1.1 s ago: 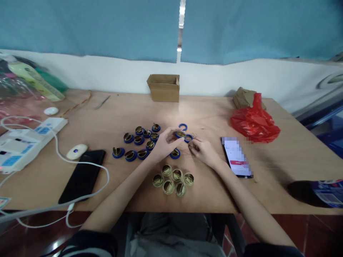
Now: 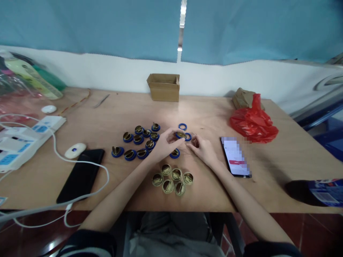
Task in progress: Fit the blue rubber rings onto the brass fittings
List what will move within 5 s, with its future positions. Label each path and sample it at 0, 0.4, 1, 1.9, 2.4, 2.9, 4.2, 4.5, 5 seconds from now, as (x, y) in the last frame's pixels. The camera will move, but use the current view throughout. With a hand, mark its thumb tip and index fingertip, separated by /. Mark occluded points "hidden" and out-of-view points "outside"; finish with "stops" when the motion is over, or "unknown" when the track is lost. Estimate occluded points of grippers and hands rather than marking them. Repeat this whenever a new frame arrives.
brass fitting with blue ring: (181, 135) (181, 136) (184, 141) (185, 144) (185, 142) (185, 145) (184, 142) stops
left hand: (185, 140)/(183, 133) (185, 142)/(184, 134) (188, 147)/(186, 134) (188, 150)/(191, 138) (187, 151)/(193, 136) (179, 147)/(190, 142) (180, 144)/(190, 135) (183, 145)/(191, 137) (185, 144)/(190, 132)
right hand: (187, 144)/(191, 143) (188, 147)/(192, 146) (190, 141)/(196, 147) (190, 140)/(191, 143) (187, 146)/(190, 150) (184, 151)/(186, 157) (185, 147)/(189, 142) (188, 144)/(192, 140) (190, 142)/(193, 139)

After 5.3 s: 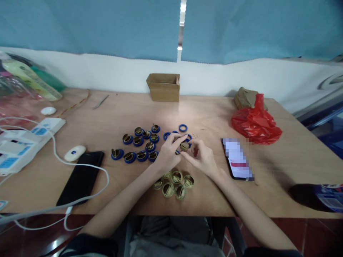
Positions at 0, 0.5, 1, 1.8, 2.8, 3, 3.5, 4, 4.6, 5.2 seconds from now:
brass fitting with blue ring: (184, 146) (188, 146) (189, 140) (185, 152) stops
blue rubber ring: (175, 135) (175, 135) (175, 135) (175, 135) (173, 130) (173, 144) (181, 147) (182, 147) (185, 153) (186, 148)
round brass fitting: (188, 181) (188, 181) (188, 181) (188, 181) (188, 181) (188, 181) (190, 170) (187, 155) (184, 154) (187, 149)
left hand: (179, 148)/(189, 136) (184, 150)/(188, 138) (185, 147)/(186, 133) (175, 140)/(177, 140) (176, 131)/(177, 127) (178, 147)/(178, 141) (183, 155)/(177, 147) (182, 154)/(178, 148) (184, 159)/(188, 146) (183, 153)/(185, 142)
right hand: (183, 152)/(188, 144) (186, 149)/(189, 142) (194, 140)/(195, 144) (193, 140)/(193, 145) (204, 138)/(199, 135) (197, 181)/(189, 171) (190, 177)/(189, 170) (183, 162)/(181, 154) (190, 154)/(184, 146) (191, 148)/(187, 140)

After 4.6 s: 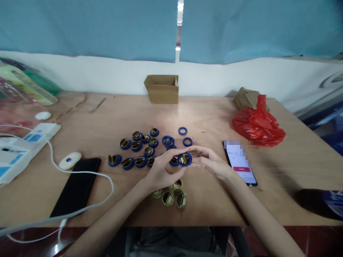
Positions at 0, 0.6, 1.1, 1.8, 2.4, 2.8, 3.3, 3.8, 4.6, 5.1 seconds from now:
blue rubber ring: (185, 159) (186, 154) (184, 154) (185, 157) (184, 157) (184, 154) (183, 151) (181, 150) (172, 147) (173, 149)
round brass fitting: (184, 160) (187, 154) (184, 154) (186, 159) (185, 159) (184, 155) (183, 152) (181, 149) (172, 151) (173, 149)
left hand: (184, 165)/(188, 152) (183, 159)/(186, 147) (181, 157)/(182, 147) (184, 160)/(185, 154) (183, 162)/(183, 156) (182, 156)/(182, 151) (182, 159)/(181, 150) (182, 158)/(182, 144) (168, 144)/(170, 150) (176, 154)/(172, 144)
right hand: (190, 160)/(184, 152) (191, 154)/(187, 145) (189, 155)/(183, 147) (189, 153)/(184, 152) (188, 154)/(185, 159) (187, 151)/(182, 155) (186, 155)/(183, 153) (188, 155)/(183, 153) (195, 142)/(197, 140) (195, 139)/(196, 142)

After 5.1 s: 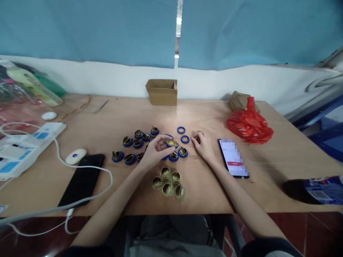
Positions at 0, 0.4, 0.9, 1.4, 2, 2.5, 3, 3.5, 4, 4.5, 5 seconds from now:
blue rubber ring: (172, 143) (149, 164) (146, 168) (142, 172) stops
round brass fitting: (172, 143) (148, 165) (144, 175) hidden hidden hidden (143, 170) stops
round brass fitting: (166, 173) (166, 173) (166, 173) (166, 173) (166, 173) (166, 172) (173, 147) (178, 145) (179, 149) stops
left hand: (175, 148)/(171, 140) (153, 169)/(154, 157) (151, 169)/(153, 160) (186, 146)/(186, 151) (182, 144)/(180, 149) (168, 176)/(170, 172) (175, 151)/(181, 147) (180, 151)/(181, 142) (184, 157)/(182, 145) (181, 154)/(182, 142) (182, 156)/(182, 144)
right hand: (193, 138)/(194, 140) (193, 138)/(195, 141) (194, 137)/(196, 141) (187, 152)/(191, 154) (182, 147)/(183, 147) (184, 144)/(188, 151) (185, 144)/(187, 149) (187, 144)/(186, 148) (185, 145)/(185, 149) (185, 147)/(184, 149) (185, 147)/(184, 151)

